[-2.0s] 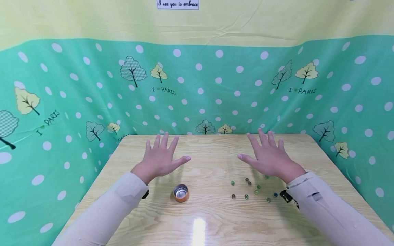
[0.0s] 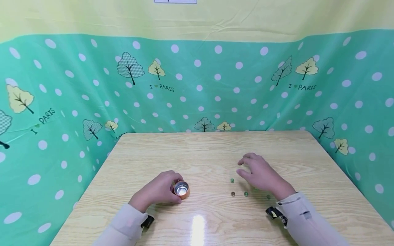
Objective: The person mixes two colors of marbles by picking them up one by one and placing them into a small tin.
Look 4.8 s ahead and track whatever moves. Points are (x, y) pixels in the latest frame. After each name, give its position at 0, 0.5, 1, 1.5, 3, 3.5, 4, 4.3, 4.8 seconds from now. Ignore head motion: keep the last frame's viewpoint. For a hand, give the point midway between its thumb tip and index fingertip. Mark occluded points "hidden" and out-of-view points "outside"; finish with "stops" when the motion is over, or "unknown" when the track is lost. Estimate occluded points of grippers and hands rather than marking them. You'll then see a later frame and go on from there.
green glass marble: (232, 180) (232, 180) (232, 180) (233, 180) (233, 180) (230, 179) (225, 178) (221, 178) (213, 178)
left hand: (179, 195) (183, 194) (185, 193) stops
right hand: (236, 169) (235, 173) (232, 178) (230, 183) (230, 183) (228, 181) (223, 180) (219, 181) (211, 181)

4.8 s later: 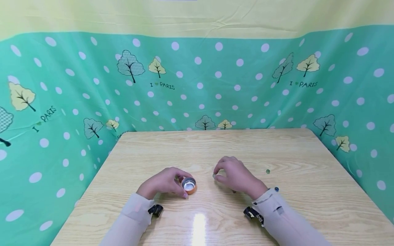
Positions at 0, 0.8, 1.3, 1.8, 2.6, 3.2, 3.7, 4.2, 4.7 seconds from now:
green glass marble: (214, 176) (203, 176) (197, 178) (194, 180) (193, 181) (190, 185) (189, 185) (190, 185) hidden
right hand: (212, 179) (200, 179) (195, 180) (191, 183) (191, 185) (191, 186) (192, 186) (192, 184) (197, 184)

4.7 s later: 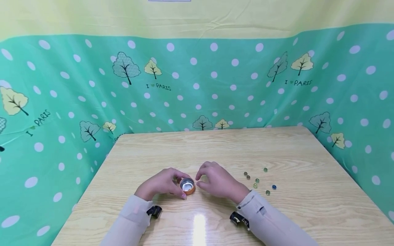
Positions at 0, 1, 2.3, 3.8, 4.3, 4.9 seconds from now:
right hand: (194, 184) (213, 182) (249, 160) (264, 172) (263, 172) (260, 170)

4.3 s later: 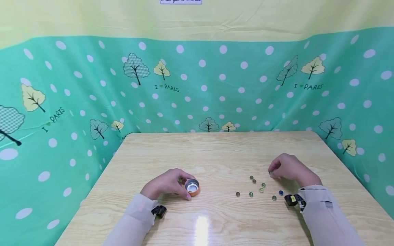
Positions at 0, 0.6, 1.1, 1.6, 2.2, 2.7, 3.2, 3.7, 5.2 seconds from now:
green glass marble: (270, 173) (268, 171) (266, 170) (261, 168) (254, 165) (247, 164) (239, 164) (230, 165) (208, 170)
right hand: (270, 176) (267, 174) (264, 172) (259, 169) (252, 166) (245, 167) (237, 167) (227, 167) (205, 173)

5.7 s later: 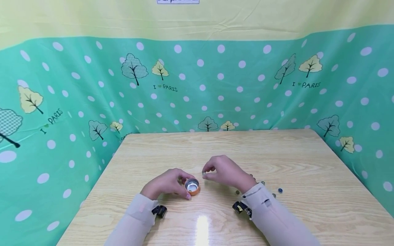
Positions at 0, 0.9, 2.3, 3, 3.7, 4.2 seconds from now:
green glass marble: (204, 174) (198, 181) (197, 182) (196, 183) (193, 186) hidden
right hand: (201, 176) (196, 183) (195, 185) (194, 187) (197, 185) (208, 183)

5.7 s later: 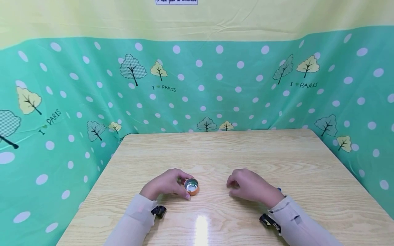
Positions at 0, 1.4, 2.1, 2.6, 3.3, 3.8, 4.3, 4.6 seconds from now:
brown glass marble: hidden hidden hidden (234, 192) (233, 185) (231, 181) (229, 179) (227, 178)
right hand: (227, 191) (232, 195) (232, 194) (231, 195) (229, 187) (229, 184) (226, 183) (225, 182)

